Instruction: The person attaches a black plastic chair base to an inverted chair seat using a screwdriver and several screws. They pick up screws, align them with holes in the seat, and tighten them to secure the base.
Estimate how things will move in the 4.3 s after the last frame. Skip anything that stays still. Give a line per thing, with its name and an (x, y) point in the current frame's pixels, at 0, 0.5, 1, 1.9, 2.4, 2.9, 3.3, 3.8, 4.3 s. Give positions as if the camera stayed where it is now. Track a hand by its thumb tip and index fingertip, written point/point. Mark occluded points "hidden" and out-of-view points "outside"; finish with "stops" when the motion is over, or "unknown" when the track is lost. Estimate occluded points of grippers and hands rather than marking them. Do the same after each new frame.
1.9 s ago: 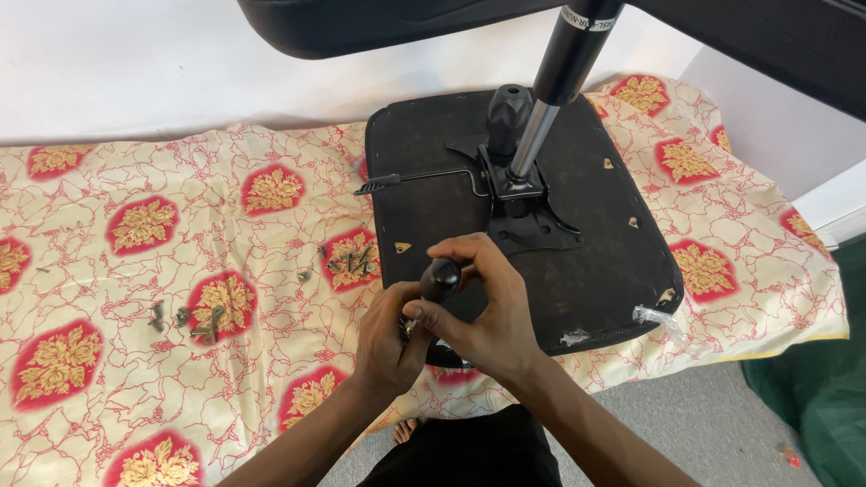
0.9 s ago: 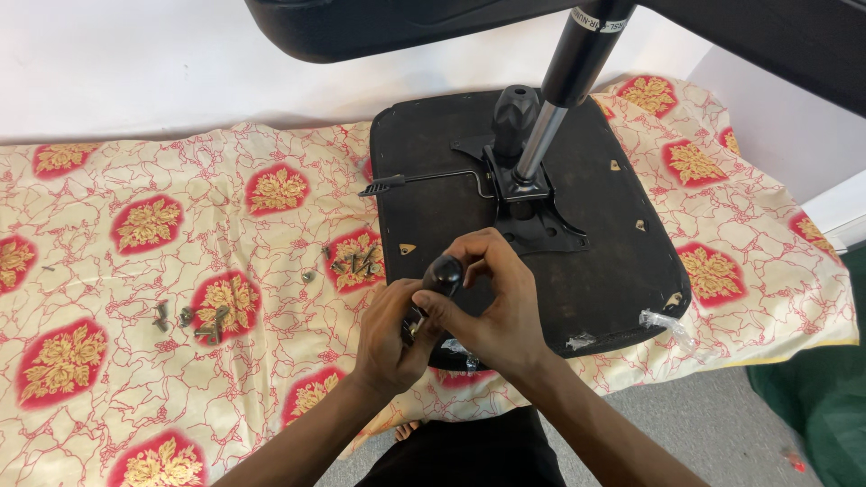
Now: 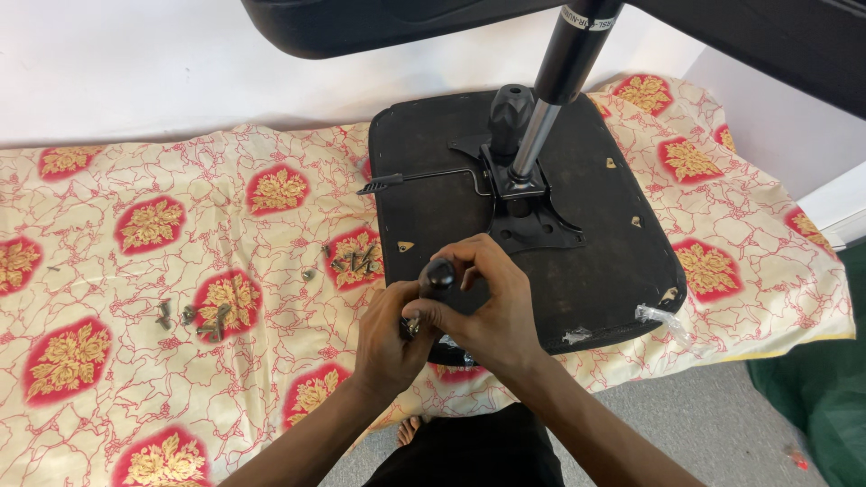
black-handled screwdriver: (434, 281) (421, 284) (416, 275) stops
left hand: (437, 312)/(427, 289) (433, 319)/(422, 292) (422, 309)/(419, 289) (431, 319)/(416, 295) (426, 315)/(417, 295) (422, 316)/(416, 300) (425, 316)/(414, 295) (434, 322)/(422, 309) (435, 322)/(418, 298)
right hand: (404, 314)/(435, 261) (403, 314)/(426, 265) (408, 302)/(421, 260) (403, 302)/(430, 259) (405, 306)/(421, 266) (397, 305)/(412, 262) (395, 309)/(421, 260) (392, 308)/(428, 267) (395, 304)/(426, 267)

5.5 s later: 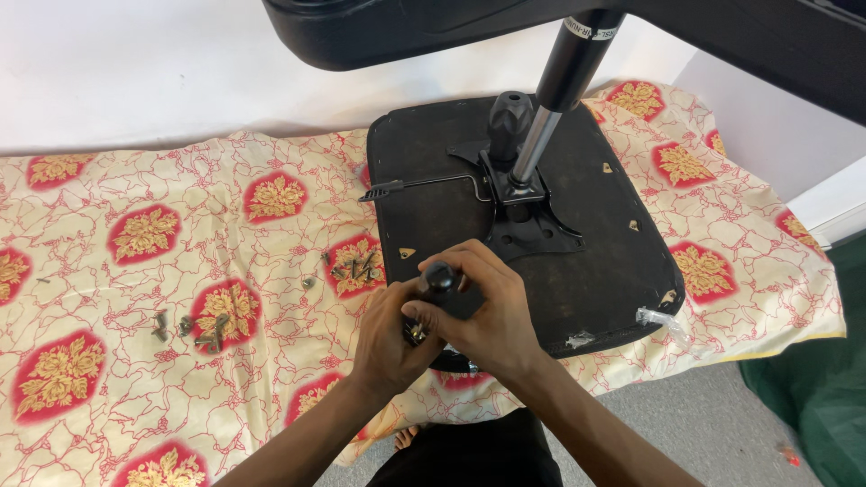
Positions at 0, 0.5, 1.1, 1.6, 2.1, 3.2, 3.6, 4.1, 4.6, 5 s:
black-handled screwdriver: (436, 285) (427, 278) (437, 283) (436, 282) (422, 273) (437, 276) stops
left hand: (443, 326)/(428, 291) (431, 315)/(426, 295) (437, 317)/(431, 300) (439, 317)/(430, 295) (431, 312)/(419, 298) (439, 318)/(427, 298) stops
right hand: (406, 314)/(424, 270) (419, 308)/(430, 263) (414, 309)/(429, 270) (415, 303)/(430, 266) (413, 299)/(427, 258) (406, 307)/(441, 262) (407, 304)/(436, 266) (420, 298)/(430, 257) (417, 302)/(423, 260) (405, 310)/(435, 260)

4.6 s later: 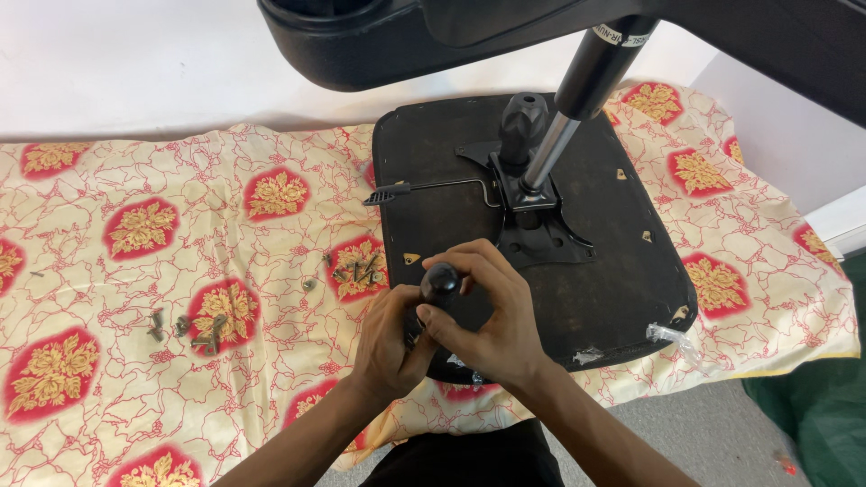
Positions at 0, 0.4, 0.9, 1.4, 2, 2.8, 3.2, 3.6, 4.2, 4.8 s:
left hand: (442, 325)/(430, 302) (444, 329)/(434, 307) (444, 329)/(428, 307) (440, 330)/(426, 307) (441, 330)/(426, 311) (440, 332)/(433, 323) (443, 337)/(429, 314) (443, 337)/(430, 310) (442, 336)/(428, 314) (438, 335)/(425, 322)
right hand: (424, 314)/(432, 270) (411, 322)/(444, 270) (408, 318)/(445, 272) (406, 321)/(446, 279) (405, 324)/(444, 280) (417, 324)/(426, 279) (404, 324)/(443, 285) stops

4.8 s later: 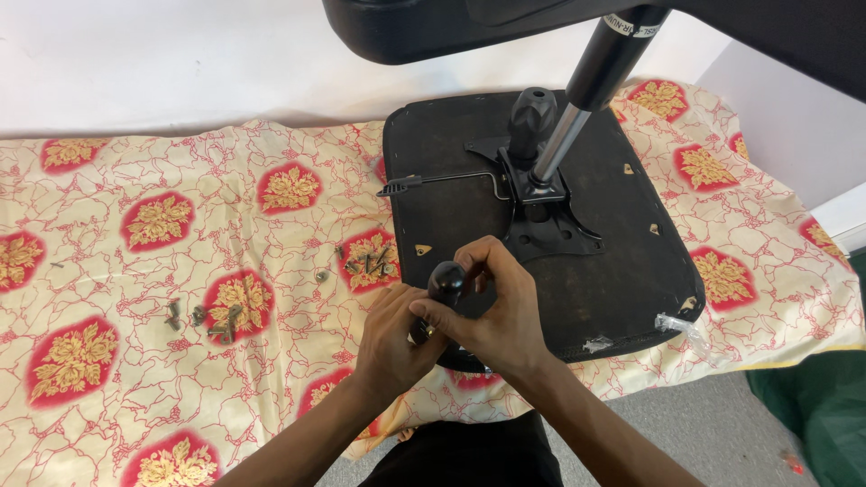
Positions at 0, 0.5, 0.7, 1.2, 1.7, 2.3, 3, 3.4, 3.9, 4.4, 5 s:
left hand: (449, 324)/(437, 311) (456, 327)/(441, 294) (454, 319)/(448, 304) (456, 319)/(451, 309) (456, 324)/(449, 316) (448, 312)/(443, 292) (449, 318)/(444, 300) (452, 314)/(440, 309) (445, 319)/(444, 312) stops
right hand: (417, 308)/(454, 270) (421, 308)/(457, 275) (425, 307)/(446, 260) (427, 315)/(446, 263) (426, 326)/(447, 264) (427, 319)/(451, 264) (425, 312)/(444, 264) (421, 316)/(443, 261) (419, 321)/(434, 267) (415, 321)/(430, 274) (423, 318)/(435, 275)

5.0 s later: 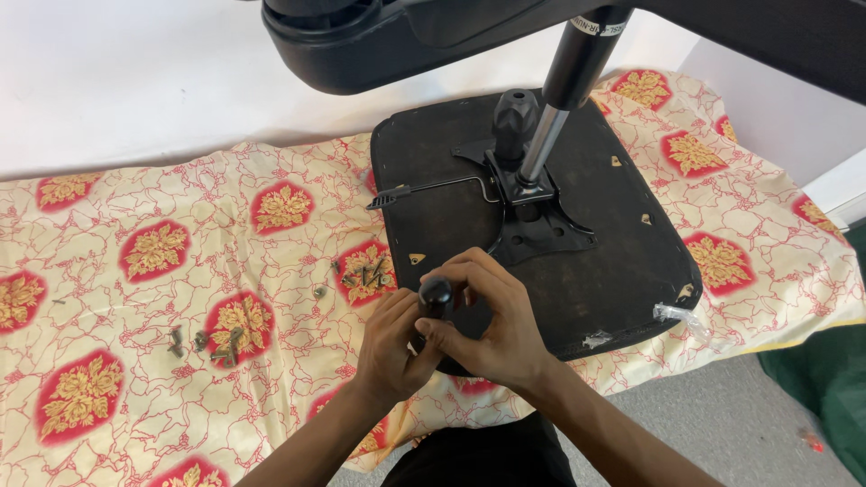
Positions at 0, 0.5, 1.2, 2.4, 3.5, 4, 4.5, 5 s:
black-handled screwdriver: (434, 299) (436, 301) (432, 292) (455, 304) (449, 292) (445, 294) (455, 299) (449, 308)
left hand: (447, 332)/(442, 327) (444, 335)/(437, 327) (434, 331)/(429, 312) (457, 338)/(447, 315) (446, 330)/(443, 309) (444, 328)/(434, 300) (444, 337)/(436, 316) (445, 338)/(436, 319)
right hand: (420, 328)/(430, 286) (424, 330)/(428, 292) (421, 320)/(429, 276) (432, 325)/(441, 290) (433, 321)/(442, 276) (433, 323)/(443, 275) (427, 326)/(447, 279) (420, 335)/(457, 292)

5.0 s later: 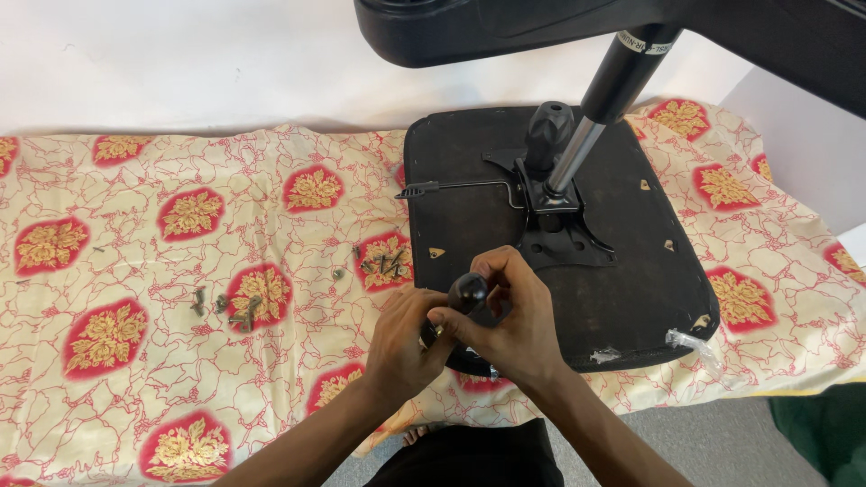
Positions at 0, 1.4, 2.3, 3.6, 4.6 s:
right hand: (434, 318)/(475, 280) (443, 307)/(460, 270) (434, 305)/(474, 279) (434, 311)/(470, 277) (432, 308)/(475, 272)

